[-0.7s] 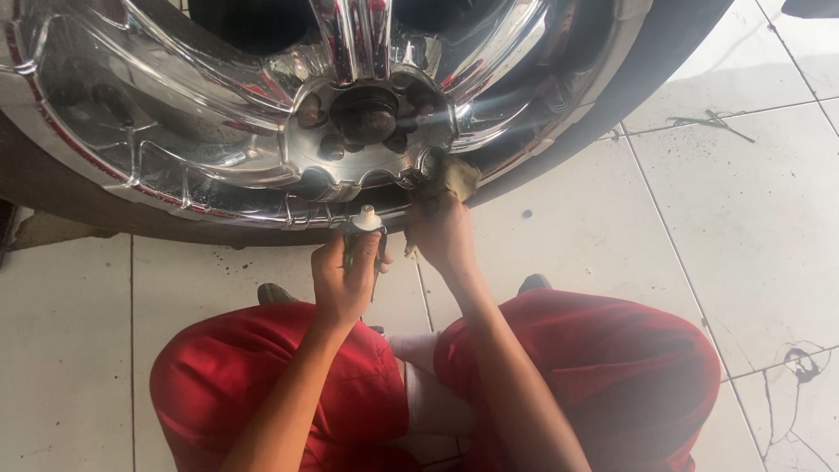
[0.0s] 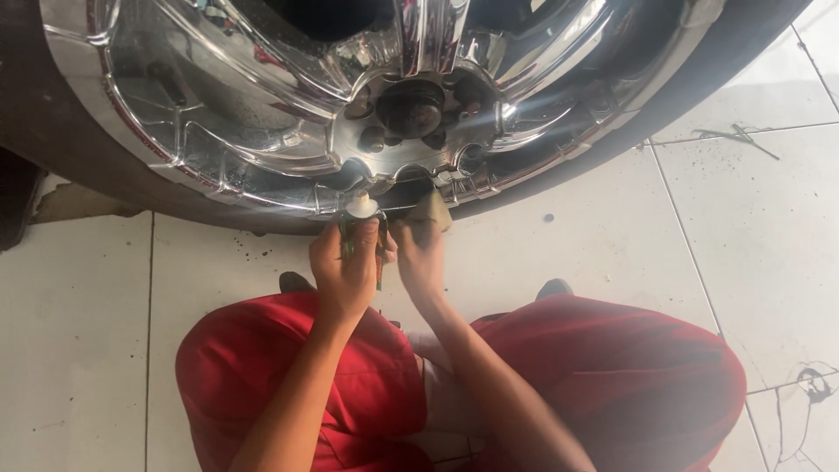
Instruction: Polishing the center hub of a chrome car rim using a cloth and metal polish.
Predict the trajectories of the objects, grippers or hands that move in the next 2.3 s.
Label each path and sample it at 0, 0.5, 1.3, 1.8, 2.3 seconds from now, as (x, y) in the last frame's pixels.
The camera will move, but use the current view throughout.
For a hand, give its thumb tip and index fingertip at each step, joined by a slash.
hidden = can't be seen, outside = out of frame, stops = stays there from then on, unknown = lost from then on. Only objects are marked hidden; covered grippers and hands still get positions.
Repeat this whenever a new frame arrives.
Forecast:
right hand: (396, 224)/(398, 216) (414, 213)/(416, 220) (436, 203)/(437, 217) (429, 210)/(430, 212) (431, 201)/(431, 201)

